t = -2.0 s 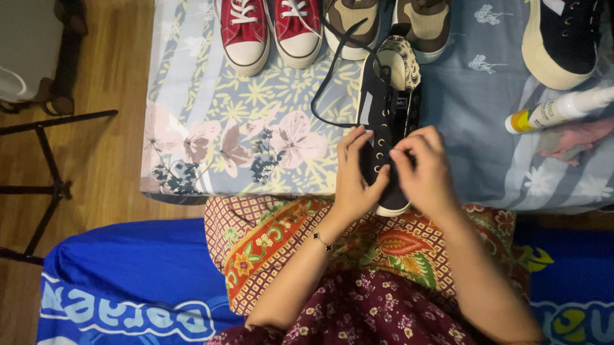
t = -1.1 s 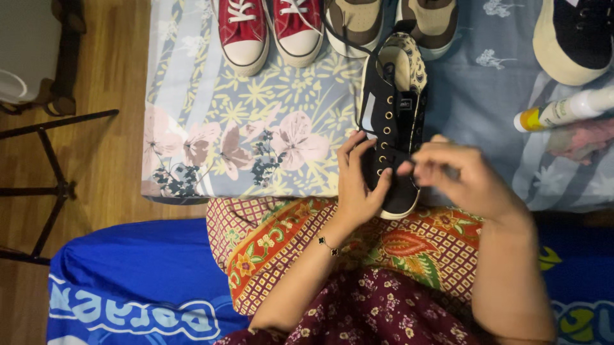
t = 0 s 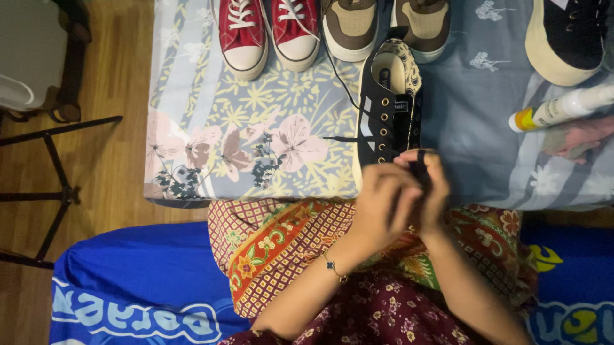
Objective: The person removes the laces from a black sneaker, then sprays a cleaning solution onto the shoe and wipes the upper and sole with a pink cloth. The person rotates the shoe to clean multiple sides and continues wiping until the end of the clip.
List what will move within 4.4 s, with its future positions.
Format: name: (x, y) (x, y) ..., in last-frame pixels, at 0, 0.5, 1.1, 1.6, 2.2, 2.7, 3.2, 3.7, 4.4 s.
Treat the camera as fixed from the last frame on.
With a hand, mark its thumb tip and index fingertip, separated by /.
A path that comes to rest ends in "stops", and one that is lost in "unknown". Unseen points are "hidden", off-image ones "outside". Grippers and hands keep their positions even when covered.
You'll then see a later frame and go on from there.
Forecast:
black shoelace: (376, 142) (391, 149) (417, 172) (409, 81) (408, 127) (410, 135) (416, 141) (427, 172) (442, 194)
left hand: (414, 189)/(411, 181) (375, 148)/(377, 140) (469, 238)/(491, 231) outside (406, 188)/(374, 141) (402, 189)/(372, 143) (401, 189)/(372, 143) (401, 189)/(371, 143) (404, 186)/(379, 144)
right hand: (420, 160)/(407, 157) (396, 176)/(428, 148) (399, 158)/(402, 152) (451, 142)/(451, 128) (420, 161)/(419, 154) (420, 165)/(419, 162) (432, 164)/(434, 158) (440, 164)/(447, 157) (481, 205)/(485, 198)

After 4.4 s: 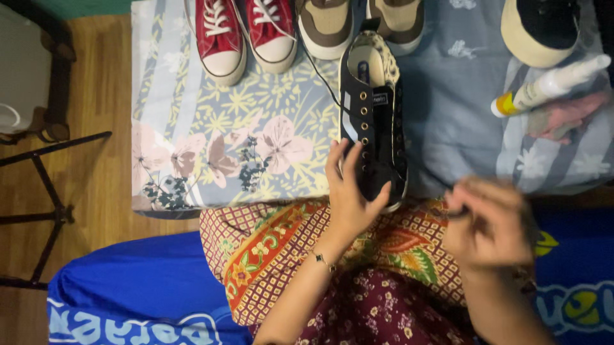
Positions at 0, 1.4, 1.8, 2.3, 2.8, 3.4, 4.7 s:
black shoelace: (422, 187) (391, 175) (376, 153) (312, 132) (320, 125) (323, 124) (337, 134)
left hand: (388, 180)/(360, 140) (419, 191)/(419, 182) (372, 161)/(369, 155) (292, 135)/(266, 119) (372, 178)/(362, 136) (371, 176)/(354, 132) (364, 170)/(364, 154)
right hand: (460, 195)/(464, 188) (407, 168)/(402, 144) (381, 168)/(400, 140) (372, 164)/(375, 158) (370, 165)/(376, 156) (366, 172)/(374, 166) (362, 215)/(368, 205)

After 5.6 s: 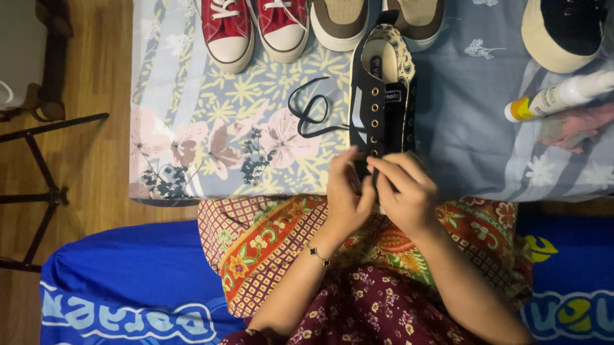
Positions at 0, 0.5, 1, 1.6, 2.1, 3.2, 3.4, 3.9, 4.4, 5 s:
black shoelace: (336, 129) (340, 132) (329, 134) (313, 132) (337, 105) (314, 123) (313, 122) (313, 121) (320, 125) (323, 133)
left hand: (368, 177)/(352, 149) (370, 169)/(371, 155) (289, 121)/(297, 120) (383, 195)/(369, 179) (324, 106)/(310, 90) (417, 194)/(426, 160) (414, 184)/(419, 152) (420, 190)/(435, 174) (418, 177)/(421, 160) (421, 185)/(424, 155)
right hand: (381, 168)/(372, 159) (387, 190)/(396, 170) (395, 175)/(398, 171) (417, 176)/(426, 175) (416, 174)/(419, 165) (424, 175)/(427, 165) (423, 179)/(424, 173) (424, 177)/(421, 164) (456, 178)/(455, 171) (455, 170)/(454, 166)

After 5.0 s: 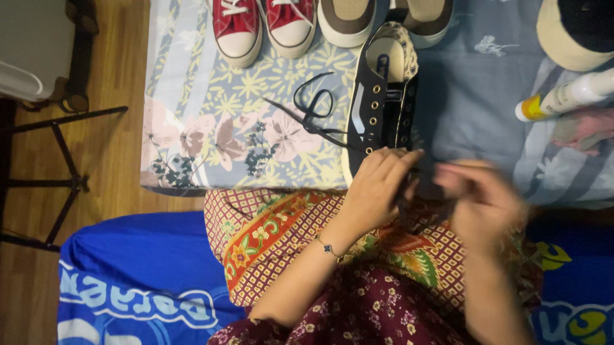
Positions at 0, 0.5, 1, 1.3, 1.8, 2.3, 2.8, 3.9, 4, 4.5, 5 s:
black shoelace: (321, 127) (347, 143) (426, 193) (400, 169) (418, 181) (415, 197) (352, 100) (336, 113) (336, 118) (336, 126) (319, 144)
left hand: (418, 183)/(421, 153) (415, 191)/(426, 171) (409, 189)/(422, 167) (400, 181)/(409, 166) (405, 194)/(379, 146) (391, 185)/(390, 165) (327, 49)/(330, 41) (383, 162)/(376, 152) (389, 177)/(383, 159) (321, 139)/(327, 142) (297, 130)/(279, 121)
right hand: (452, 168)/(451, 165) (422, 172)/(412, 160) (470, 184)/(471, 169) (418, 178)/(414, 158) (418, 170)/(422, 163) (451, 195)/(440, 188) (438, 103)/(452, 88) (392, 164)/(392, 162) (408, 166)/(406, 161) (380, 178)/(394, 148) (393, 166)/(399, 164)

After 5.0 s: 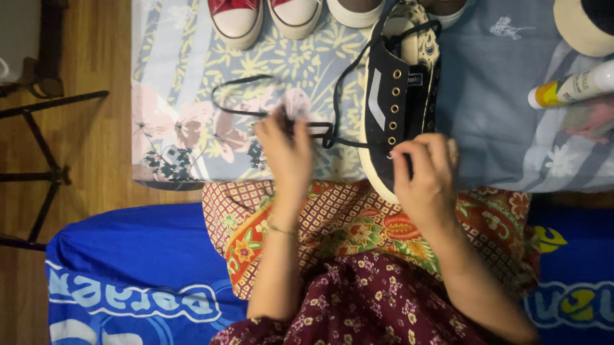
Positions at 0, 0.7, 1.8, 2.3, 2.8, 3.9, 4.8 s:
black shoelace: (321, 129) (321, 132) (327, 125) (326, 105) (339, 101) (339, 125) (329, 125)
left hand: (298, 114)/(278, 105) (316, 135)/(323, 140) (378, 158)/(373, 155) (347, 115)/(340, 117) (338, 117)/(338, 116) (408, 141)/(405, 130) (409, 154)/(402, 147)
right hand: (400, 152)/(406, 150) (398, 161)/(405, 151) (391, 160)/(389, 144) (432, 108)/(433, 108) (459, 35)/(457, 35) (428, 124)/(412, 118) (455, 152)/(448, 145)

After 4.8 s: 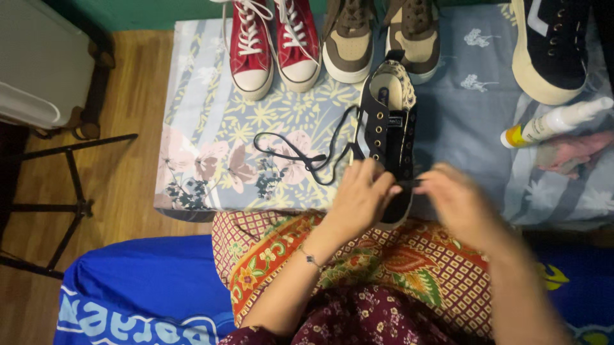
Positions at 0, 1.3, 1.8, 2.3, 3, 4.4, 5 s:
black shoelace: (321, 161) (373, 138) (414, 199) (256, 142) stops
left hand: (391, 187)/(385, 181) (314, 106)/(329, 122) (440, 215)/(439, 194) (276, 145)/(251, 137) (414, 214)/(369, 161) (375, 131)/(378, 104) (405, 144)/(379, 117)
right hand: (435, 187)/(429, 181) (425, 145)/(411, 145) (424, 175)/(424, 167) (388, 173)/(404, 147) (405, 169)/(418, 147) (400, 115)/(402, 100) (467, 122)/(506, 109)

